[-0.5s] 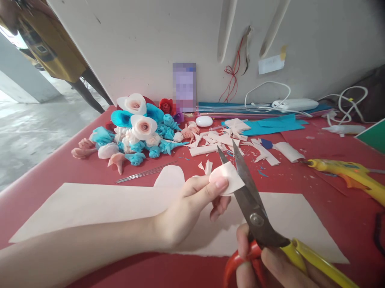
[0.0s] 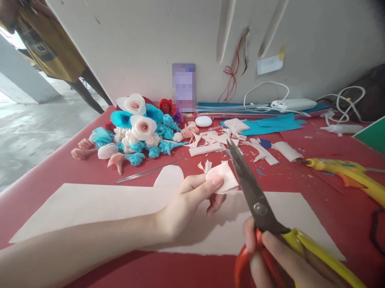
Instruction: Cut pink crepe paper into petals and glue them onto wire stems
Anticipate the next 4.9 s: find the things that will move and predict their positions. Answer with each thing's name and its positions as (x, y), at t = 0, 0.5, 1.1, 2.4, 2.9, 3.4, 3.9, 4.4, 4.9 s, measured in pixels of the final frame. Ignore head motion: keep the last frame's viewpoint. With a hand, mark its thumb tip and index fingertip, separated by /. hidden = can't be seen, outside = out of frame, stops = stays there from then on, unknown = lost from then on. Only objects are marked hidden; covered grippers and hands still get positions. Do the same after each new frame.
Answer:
scissors with red and yellow handles: hidden (273, 170) (237, 154) stops
folded pink crepe paper petals: (223, 178) (220, 174) (250, 255) (241, 217) (248, 245) (242, 199) (236, 200) (235, 202) (233, 203)
left hand: (222, 175)/(218, 210) (219, 173)/(213, 207) (251, 269)/(247, 277) (246, 224)/(236, 232) (233, 218)/(226, 225) (258, 217)/(244, 218) (230, 205)/(222, 207) (236, 216)/(221, 210) (235, 215)/(224, 210)

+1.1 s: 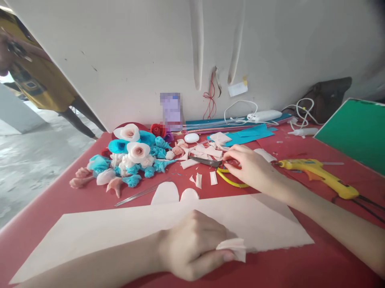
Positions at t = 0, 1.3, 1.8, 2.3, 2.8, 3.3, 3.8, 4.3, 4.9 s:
folded pink crepe paper petals: (233, 249) (224, 219) (231, 240) (222, 203) (224, 206) (224, 208) (222, 209) (224, 203) (227, 209)
left hand: (232, 258)/(234, 269) (224, 222)/(223, 233) (217, 220)/(214, 228) (230, 214)/(226, 218) (218, 211)/(214, 214) (225, 219)/(214, 218) (224, 219)/(216, 217) (218, 209)/(220, 218) (225, 217)/(219, 230)
right hand: (228, 165)/(223, 164) (258, 218)/(278, 252) (223, 227)/(231, 243) (226, 202)/(233, 211) (227, 209)/(222, 209) (225, 214)/(222, 213) (225, 215)/(225, 215) (224, 206)/(221, 204) (223, 216)/(221, 218)

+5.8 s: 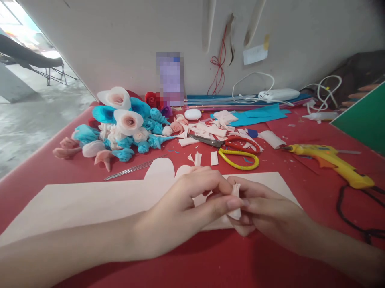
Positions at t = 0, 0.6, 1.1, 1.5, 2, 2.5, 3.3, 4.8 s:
folded pink crepe paper petals: (235, 201) (243, 206) (244, 207) (244, 208) (241, 202) (240, 196) (244, 204) (243, 210)
left hand: (240, 197)/(235, 219) (251, 215)/(231, 224) (247, 208)/(230, 223) (241, 204)/(229, 221) (236, 196)/(225, 208) (235, 203)/(236, 193) (222, 192)/(233, 204) (227, 197)/(245, 205)
right hand: (231, 200)/(236, 210) (230, 209)/(232, 212) (230, 207)/(236, 217) (231, 209)/(238, 215) (231, 201)/(235, 210) (229, 191)/(226, 195) (246, 199)/(226, 198) (237, 207)/(229, 216)

